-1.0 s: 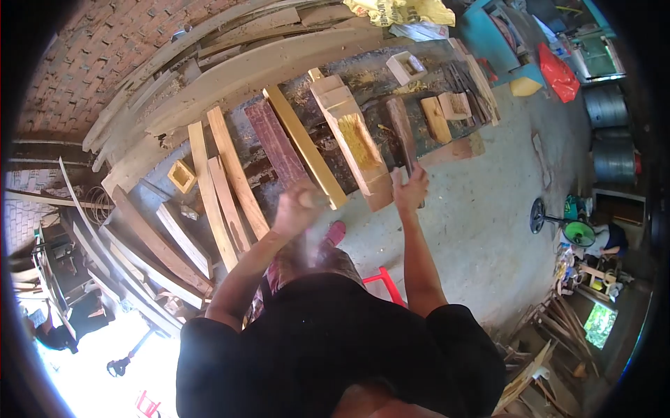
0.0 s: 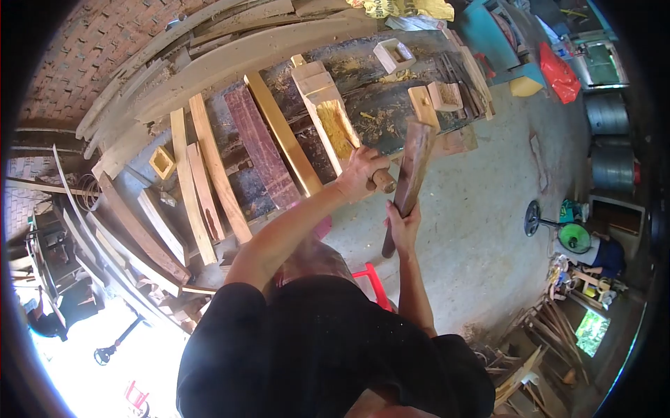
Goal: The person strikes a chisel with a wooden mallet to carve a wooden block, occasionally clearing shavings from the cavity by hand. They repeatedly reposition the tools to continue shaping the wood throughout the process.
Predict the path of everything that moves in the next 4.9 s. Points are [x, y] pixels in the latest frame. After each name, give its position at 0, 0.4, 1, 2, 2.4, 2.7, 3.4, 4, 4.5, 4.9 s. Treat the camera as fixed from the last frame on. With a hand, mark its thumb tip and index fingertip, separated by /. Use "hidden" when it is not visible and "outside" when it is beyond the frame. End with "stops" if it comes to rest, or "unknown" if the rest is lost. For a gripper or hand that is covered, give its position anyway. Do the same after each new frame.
dark wooden mallet: [409, 180] [444, 209] [419, 203] [408, 221] [425, 237] [421, 294] [405, 243] [412, 251] [412, 244] [407, 237]
wooden-handled chisel: [376, 175] [378, 175] [389, 164] [374, 177] [375, 187] [375, 190] [376, 186] [380, 186] stops
left hand: [374, 184]/[384, 171] [385, 179]/[385, 169] [387, 168]/[391, 160] [369, 180]/[379, 171] [371, 193]/[382, 182] [369, 193]/[395, 183] [371, 185]/[383, 181] [378, 188]/[386, 183] [378, 182]/[388, 178] [378, 183]/[385, 179]
right hand: [389, 202]/[400, 198] [409, 229]/[418, 223] [397, 227]/[404, 221] [387, 240]/[399, 234] [382, 258]/[395, 248] [383, 266]/[388, 265] [370, 254]/[369, 259] [376, 264]/[380, 264] [384, 256]/[379, 258] [385, 250]/[381, 253]

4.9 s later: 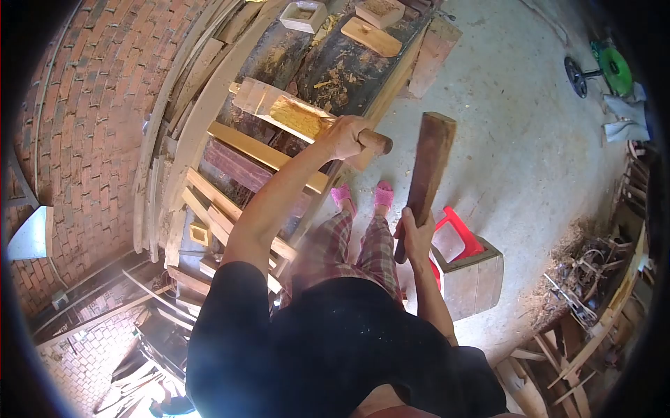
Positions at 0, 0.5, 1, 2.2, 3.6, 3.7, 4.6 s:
dark wooden mallet: [425, 180] [404, 183] [412, 184] [441, 190] [428, 175] [429, 176] [420, 171]
wooden-handled chisel: [365, 138] [366, 139] [341, 101] [364, 146] [301, 104] [280, 103] [359, 139]
left hand: [364, 141]/[367, 133] [363, 140]/[367, 132] [351, 111]/[343, 106] [366, 150]/[363, 142] [322, 94]/[315, 102] [303, 90]/[296, 98] [365, 138]/[357, 132]
right hand: [406, 207]/[406, 211] [394, 206]/[392, 211] [401, 210]/[400, 214] [424, 220]/[419, 217] [418, 204]/[422, 204] [417, 205]/[421, 204] [407, 213]/[416, 202]

